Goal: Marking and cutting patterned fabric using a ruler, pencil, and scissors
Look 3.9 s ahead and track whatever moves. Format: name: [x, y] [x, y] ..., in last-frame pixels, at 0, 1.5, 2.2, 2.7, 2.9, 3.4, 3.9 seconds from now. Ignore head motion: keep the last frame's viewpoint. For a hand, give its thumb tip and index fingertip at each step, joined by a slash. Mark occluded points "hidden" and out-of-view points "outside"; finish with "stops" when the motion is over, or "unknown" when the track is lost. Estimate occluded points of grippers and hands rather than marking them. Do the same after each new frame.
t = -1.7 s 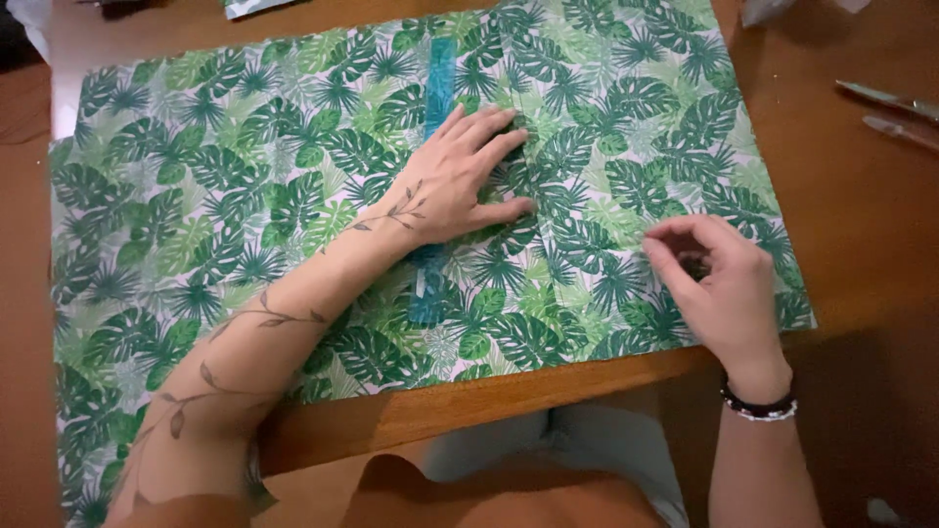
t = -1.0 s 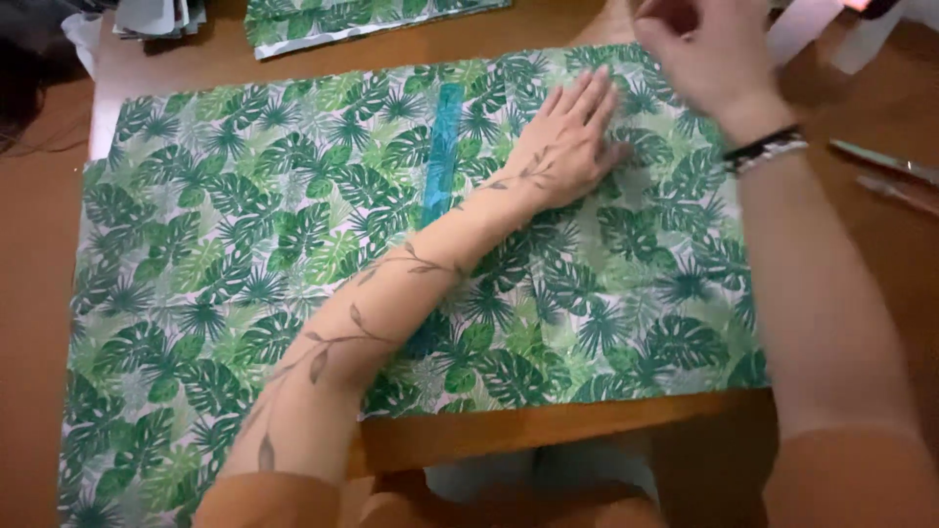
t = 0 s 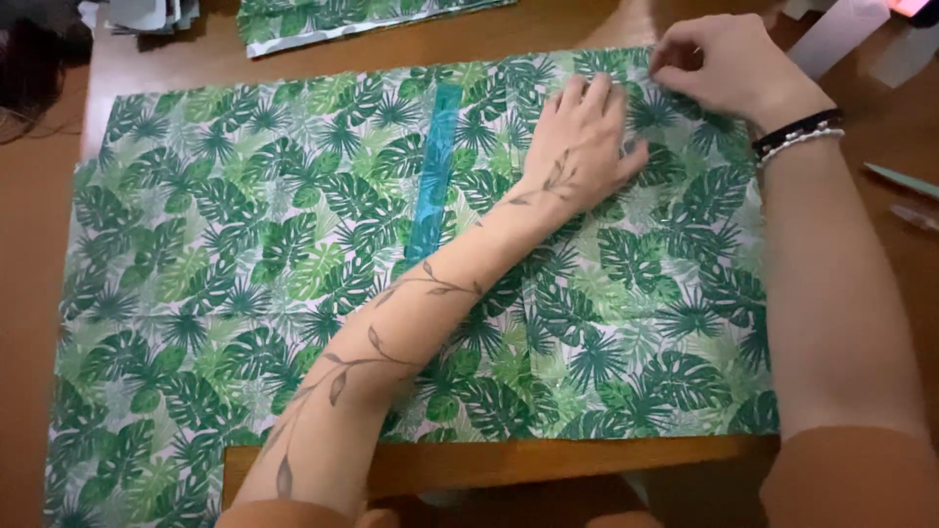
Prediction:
left hand: [651, 139]/[617, 104] [595, 107]/[588, 94] [518, 139]/[528, 105] [519, 131]/[519, 98] [518, 130]/[516, 99] [515, 135]/[517, 115] [521, 138]/[508, 120]
right hand: [657, 73]/[657, 68] [625, 65]/[656, 57] [544, 102]/[554, 100] [546, 115]/[560, 121] [552, 118]/[557, 122] [545, 113]/[545, 114] [542, 110]/[538, 117]

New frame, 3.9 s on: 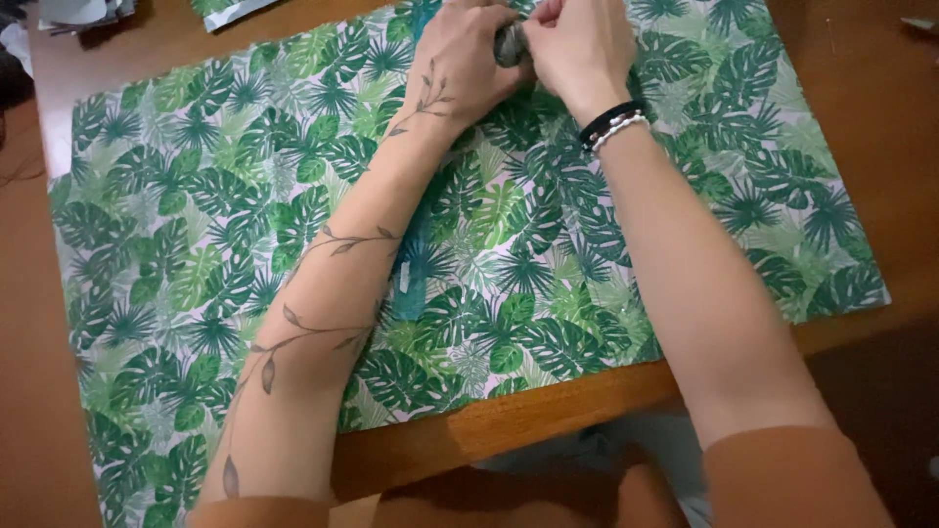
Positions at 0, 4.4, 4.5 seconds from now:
green leaf-patterned fabric: [448, 205] [460, 224] [460, 224]
metal scissors: [924, 25] hidden outside
left hand: [529, 59]/[511, 43] [601, 185]/[600, 146] [638, 257]/[665, 177]

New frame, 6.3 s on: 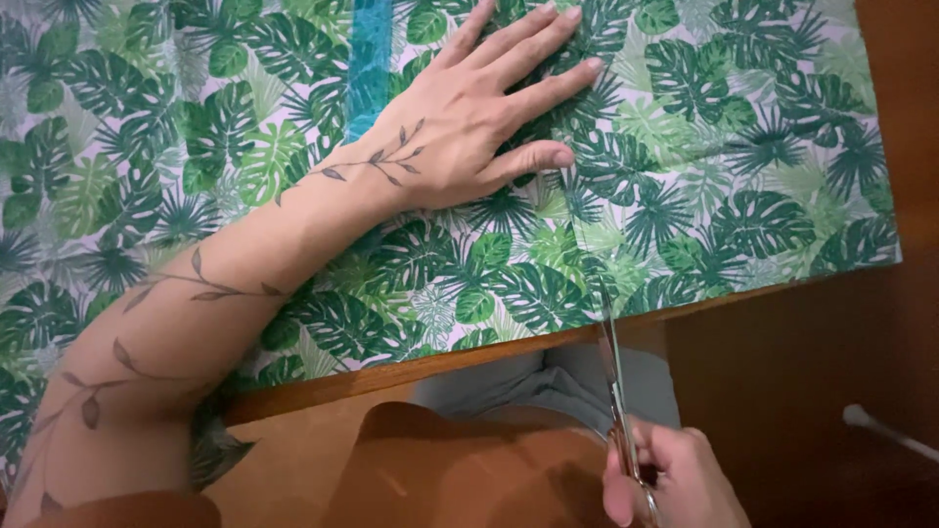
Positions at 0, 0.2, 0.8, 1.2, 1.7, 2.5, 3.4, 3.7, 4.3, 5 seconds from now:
green leaf-patterned fabric: [411, 139] [414, 140] [413, 145] [418, 146] [419, 145] [413, 132] [414, 132] [411, 129] [405, 116] [410, 116]
metal scissors: [619, 408] [617, 401] [618, 393] [618, 395] [615, 395] [607, 363] [605, 363] [604, 361] [594, 309] [590, 317]
left hand: [570, 158]/[599, 62] [569, 159]/[596, 64] [567, 162]/[596, 65] [567, 162]/[598, 63] [567, 163]/[598, 65] [566, 149]/[600, 62] [568, 152]/[599, 63] [570, 152]/[600, 61] [558, 127]/[596, 55] [532, 57]/outside
right hand: [612, 484]/[621, 493] [608, 475]/[617, 486] [600, 465]/[621, 490] [605, 475]/[614, 487] [599, 471]/[603, 490] [599, 441]/[608, 440] [586, 436]/[597, 459] [603, 447]/[615, 466] [591, 394]/[605, 409] [580, 398]/[579, 415]

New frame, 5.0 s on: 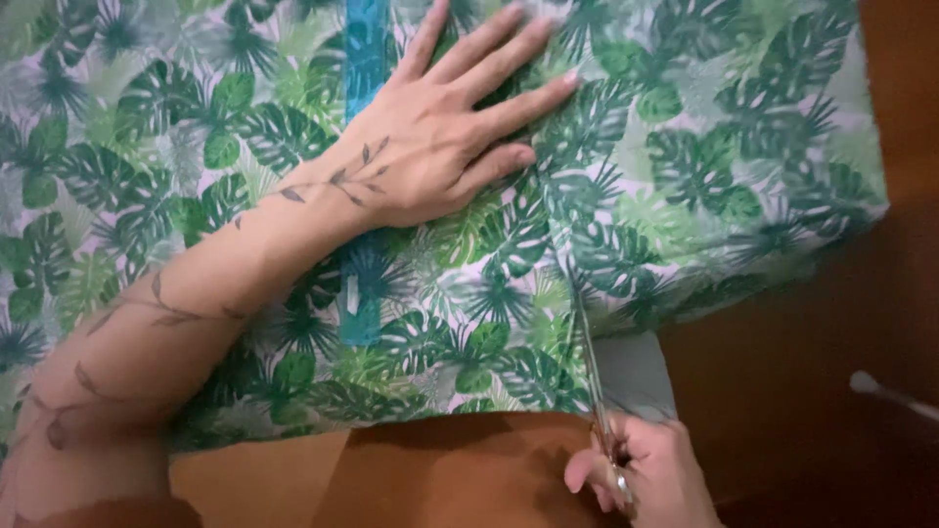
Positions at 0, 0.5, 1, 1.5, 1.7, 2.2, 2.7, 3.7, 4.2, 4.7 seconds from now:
green leaf-patterned fabric: [411, 220] [393, 211] [398, 197] [394, 197] [393, 202] [400, 177] [400, 177] [399, 158] [397, 134] [397, 134]
translucent blue ruler: [362, 100] [362, 100] [362, 100] [362, 100] [362, 100] [362, 100] [362, 100] [362, 100] [362, 100] outside
metal scissors: [594, 384] [593, 353] [586, 343] [590, 356] [589, 352] [575, 295] [575, 296] [573, 272] [562, 273] [563, 269]
left hand: [534, 157]/[578, 79] [535, 157]/[576, 78] [535, 159]/[577, 75] [535, 160]/[576, 78] [535, 161]/[577, 79] [536, 166]/[577, 82] [535, 167]/[575, 82] [533, 165]/[562, 60] [422, 180]/outside outside
right hand: [584, 469]/[582, 490] [581, 431]/[592, 430] [552, 422]/[586, 424] [560, 427]/[582, 449] [558, 425]/[582, 451] [562, 363]/[575, 375] [550, 365]/[574, 388] [561, 344]/[573, 358] [562, 343]/[564, 361] [566, 337]/[576, 351]

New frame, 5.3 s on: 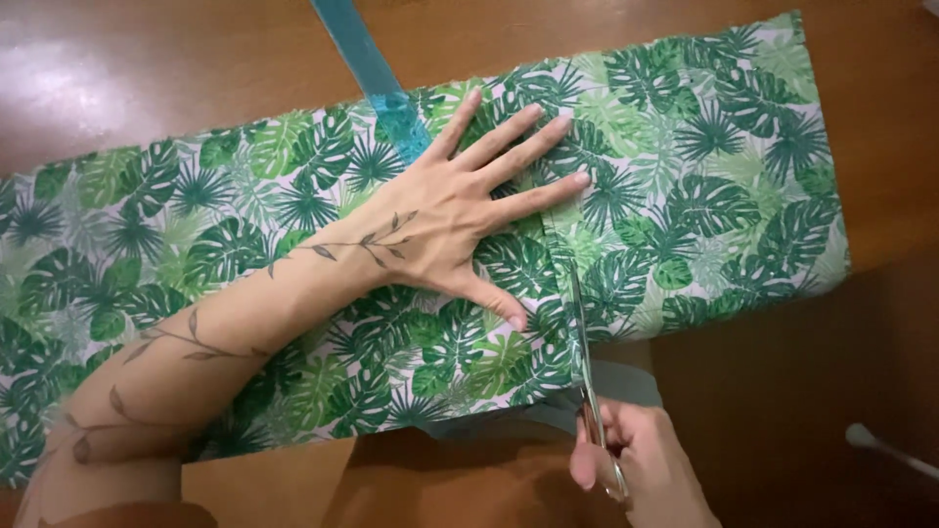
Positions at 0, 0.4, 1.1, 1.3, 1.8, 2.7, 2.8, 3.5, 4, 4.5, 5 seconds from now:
green leaf-patterned fabric: [433, 293] [436, 288] [423, 281] [424, 256] [428, 246] [425, 268] [422, 265] [420, 258] [411, 259] [416, 235] [421, 237]
metal scissors: [587, 384] [590, 386] [590, 381] [586, 355] [588, 355] [583, 366] [580, 353] [572, 349] [563, 337] [566, 346] [575, 350]
left hand: [519, 335]/[589, 180] [522, 330]/[589, 177] [531, 330]/[588, 171] [537, 334]/[572, 154] [545, 330]/[565, 142] [548, 344]/[558, 157] [550, 347]/[555, 156] [547, 339]/[553, 155] [571, 179]/[556, 108] [555, 181]/[587, 161] [569, 174]/[603, 158]
right hand: [576, 455]/[594, 477] [578, 458]/[580, 479] [583, 457]/[601, 469] [572, 429]/[592, 443] [571, 443]/[584, 458] [603, 449]/[595, 468] [591, 441]/[594, 452] [542, 418]/[578, 450] [550, 416]/[555, 431] [562, 432]/[597, 441] [564, 429]/[590, 435]

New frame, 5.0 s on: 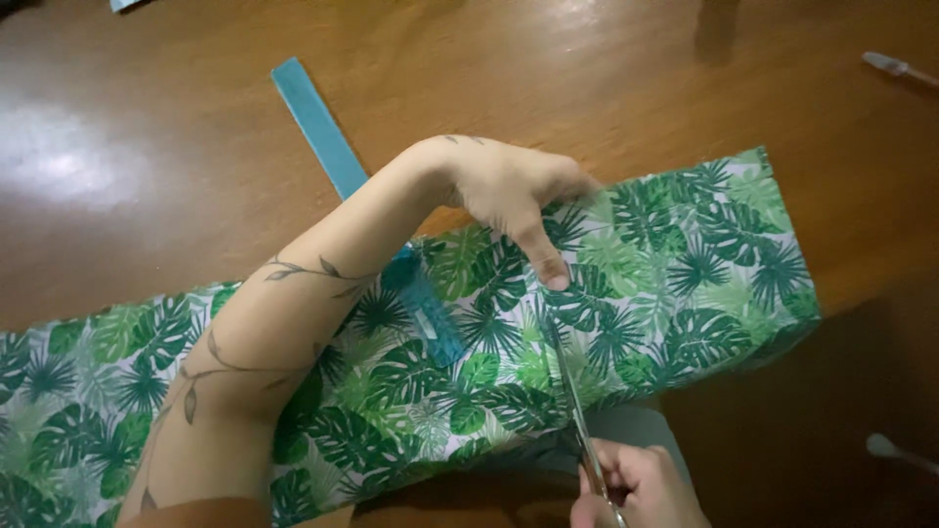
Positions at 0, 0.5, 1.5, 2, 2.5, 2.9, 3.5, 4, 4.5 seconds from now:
metal scissors: [577, 418] [586, 407] [585, 391] [580, 375] [581, 376] [580, 378] [577, 336] stops
left hand: [565, 290]/[597, 258] [570, 290]/[614, 254] [580, 269]/[600, 256] [594, 249]/[599, 258] [593, 243]/[591, 255] [588, 220]/[629, 230] [592, 221]/[618, 232] [593, 214]/[621, 230] [569, 219]/[595, 230]
right hand: [568, 508]/[594, 503] [566, 495]/[600, 500] [581, 484]/[597, 494] [578, 459]/[598, 485] [555, 451]/[582, 487] [564, 456]/[597, 484] [575, 412]/[576, 439] [557, 400]/[582, 441] [561, 405]/[580, 437]

